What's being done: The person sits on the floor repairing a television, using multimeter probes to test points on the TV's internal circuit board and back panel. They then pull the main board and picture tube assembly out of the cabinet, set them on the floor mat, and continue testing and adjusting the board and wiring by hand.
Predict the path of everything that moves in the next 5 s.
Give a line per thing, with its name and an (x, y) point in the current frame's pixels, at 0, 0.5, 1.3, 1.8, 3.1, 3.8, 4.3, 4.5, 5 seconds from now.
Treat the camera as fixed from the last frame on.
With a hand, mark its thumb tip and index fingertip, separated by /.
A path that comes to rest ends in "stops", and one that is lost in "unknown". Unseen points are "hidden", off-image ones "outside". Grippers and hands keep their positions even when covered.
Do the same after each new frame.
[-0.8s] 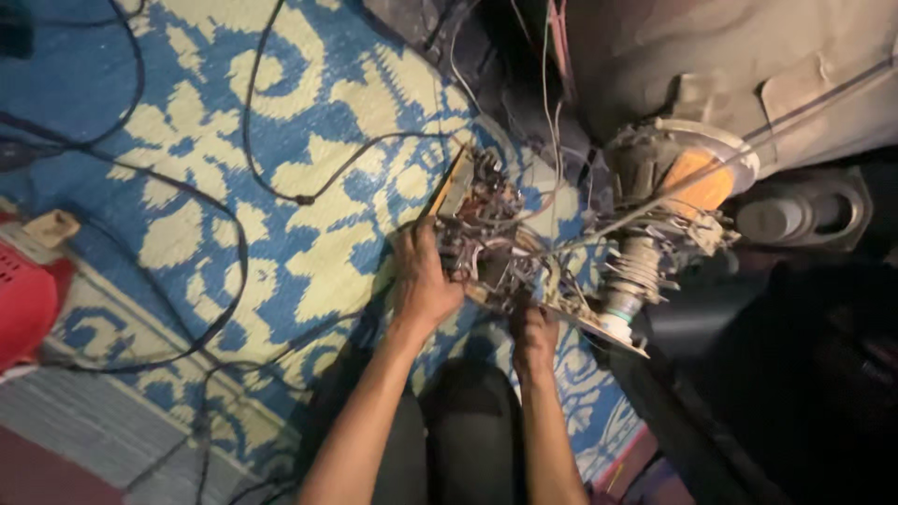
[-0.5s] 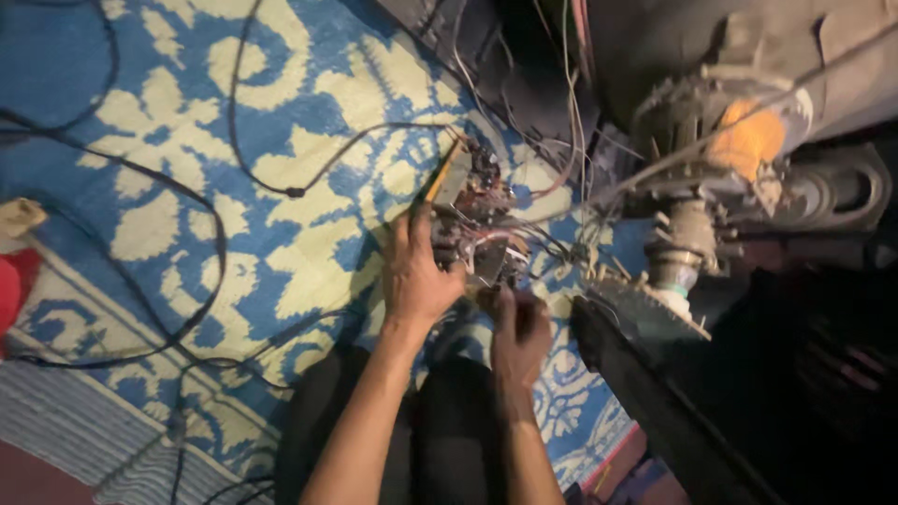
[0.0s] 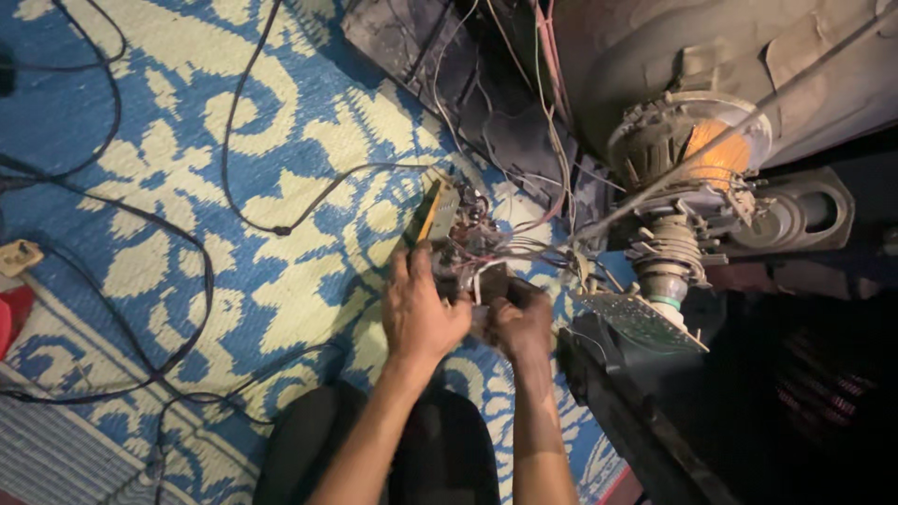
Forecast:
TV main circuit board: (466, 250) (500, 288) (477, 253) (486, 195) (512, 192) (485, 174) (504, 212) (512, 212) (511, 202)
left hand: (461, 292)/(425, 237) (476, 160)/(515, 141) (488, 104)/(484, 98) (486, 64)/(486, 44) (429, 95)/(428, 89) (467, 210)/(495, 219) (464, 197)/(481, 198) (483, 193)/(497, 194) (512, 204)/(519, 205)
right hand: (498, 294)/(490, 285) (537, 322)/(538, 305) (479, 279)/(473, 271) (507, 225)/(512, 227) (536, 212)/(544, 214) (488, 201)/(500, 196) (464, 191)/(475, 183) (478, 190)/(489, 181) (571, 254)/(557, 239)

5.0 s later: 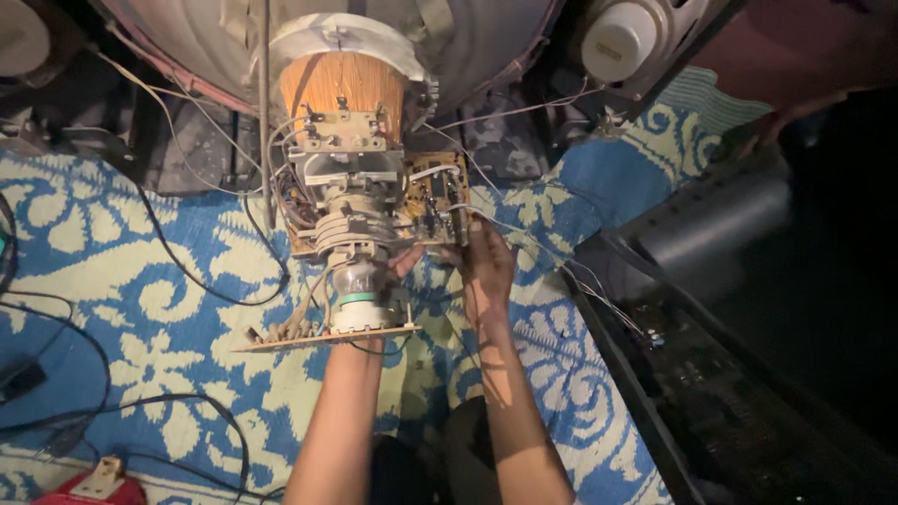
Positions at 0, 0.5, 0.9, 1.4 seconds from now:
TV main circuit board: (386, 205) (390, 184) (377, 192) (380, 200)
left hand: (383, 208)/(403, 197) (396, 197)/(411, 188) (371, 195)/(377, 189) (286, 154)/(285, 151)
right hand: (478, 209)/(467, 198) (460, 184)/(450, 171) (461, 187)/(451, 176) (469, 194)/(464, 168)

